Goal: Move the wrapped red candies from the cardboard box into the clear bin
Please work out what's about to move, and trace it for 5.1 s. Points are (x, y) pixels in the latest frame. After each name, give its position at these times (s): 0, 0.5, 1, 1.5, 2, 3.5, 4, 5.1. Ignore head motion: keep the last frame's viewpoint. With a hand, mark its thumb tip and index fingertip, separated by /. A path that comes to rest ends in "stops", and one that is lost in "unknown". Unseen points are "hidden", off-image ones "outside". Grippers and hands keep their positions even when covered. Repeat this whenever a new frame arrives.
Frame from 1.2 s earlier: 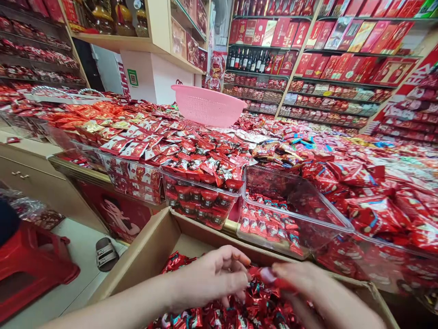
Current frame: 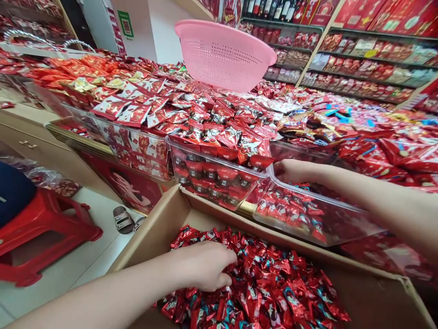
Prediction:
red wrapped candy: hidden hidden hidden (270, 268) (313, 265) hidden hidden hidden
left hand: (232, 283)/(231, 272) (205, 255)/(212, 243) unknown
right hand: (277, 179)/(273, 178) (294, 160)/(295, 151) (273, 303)/(270, 308) (274, 280)/(270, 287) (315, 274)/(305, 251) (271, 188)/(268, 187) (279, 192)/(282, 197) unknown

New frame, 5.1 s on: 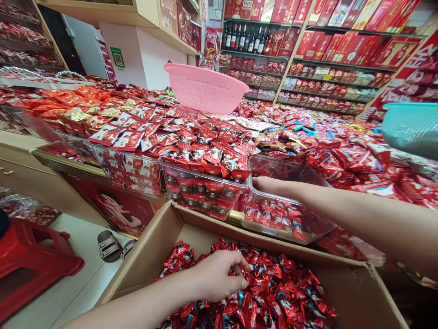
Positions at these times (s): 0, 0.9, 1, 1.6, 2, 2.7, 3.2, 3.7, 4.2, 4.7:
red and blue wrapped candy: hidden (260, 277) (260, 274) (299, 192) hidden hidden hidden hidden hidden hidden
red and white wrapped candy: hidden hidden hidden hidden hidden hidden (242, 263) (291, 215) hidden hidden
left hand: (246, 284)/(251, 276) (264, 289)/(262, 267) (263, 292)/(260, 272) (254, 277)/(252, 260) (247, 276)/(249, 264) (244, 245)/(239, 235) (247, 244)/(241, 244) (241, 234)/(240, 240) (240, 248)/(239, 246) (243, 262)/(245, 262)

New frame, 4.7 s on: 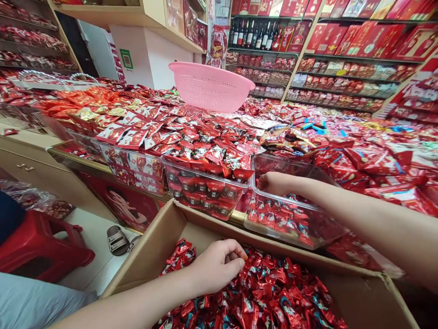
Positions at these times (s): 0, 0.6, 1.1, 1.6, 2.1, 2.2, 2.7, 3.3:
left hand: (243, 265)/(246, 266) (244, 272)/(248, 273) (244, 275)/(248, 278) (244, 281)/(250, 284) (243, 286)/(250, 288) (243, 288)/(250, 289) (244, 292)/(250, 291) (245, 296)/(251, 295)
right hand: (265, 195)/(261, 194) (259, 212)/(266, 219) (263, 207)/(261, 206) (264, 207)/(265, 208) (256, 212)/(255, 210) (258, 214)/(255, 214) (259, 220)/(254, 219) (260, 219)/(259, 216)

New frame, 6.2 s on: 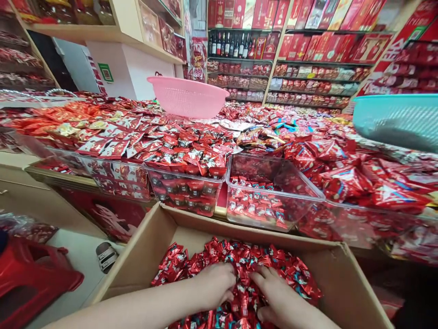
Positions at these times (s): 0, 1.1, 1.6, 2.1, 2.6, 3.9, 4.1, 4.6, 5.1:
red and white wrapped candy: hidden (244, 276) (239, 263) (227, 248) (229, 250) (222, 226) (223, 228) (257, 168) hidden
left hand: (232, 301)/(233, 296) (252, 291)/(247, 259) (250, 283)/(241, 238) (233, 259)/(232, 243) (235, 260)/(235, 248) (226, 238)/(224, 224) (227, 242)/(222, 219) (229, 252)/(229, 231) (227, 258)/(232, 236)

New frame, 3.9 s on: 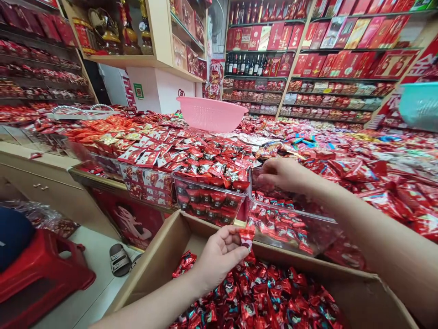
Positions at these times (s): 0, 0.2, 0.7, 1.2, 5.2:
red and white wrapped candy: (246, 238) (250, 240) (279, 182) hidden hidden
left hand: (251, 250)/(248, 236) (255, 255)/(246, 231) (256, 265)/(253, 244) (252, 272)/(255, 250) (233, 319)/(235, 316)
right hand: (264, 186)/(265, 187) (255, 225)/(254, 220) (279, 179)/(281, 179) (272, 205)/(269, 205) (272, 224)/(271, 224)

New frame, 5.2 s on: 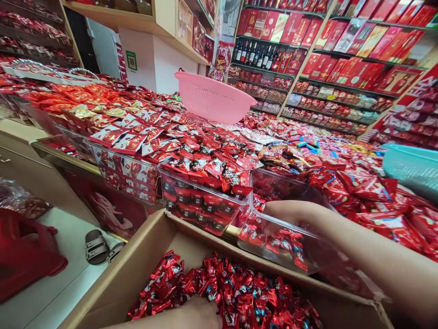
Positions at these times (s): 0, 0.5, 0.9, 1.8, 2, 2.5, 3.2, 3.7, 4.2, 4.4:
red and blue wrapped candy: hidden hidden hidden hidden hidden hidden (251, 302) (314, 200) hidden hidden
left hand: outside outside outside outside outside outside/(231, 328) (260, 299)/(247, 304) (252, 291)/(247, 298) (244, 305)/(246, 311) (242, 313)/(247, 319)
right hand: (270, 236)/(267, 235) (266, 235)/(271, 236) (264, 235)/(272, 242) (265, 230)/(255, 232) (267, 231)/(254, 235) (264, 207)/(253, 206) (256, 322)/(250, 306) (323, 219)/(326, 220) (286, 236)/(293, 240) (288, 239)/(296, 245)

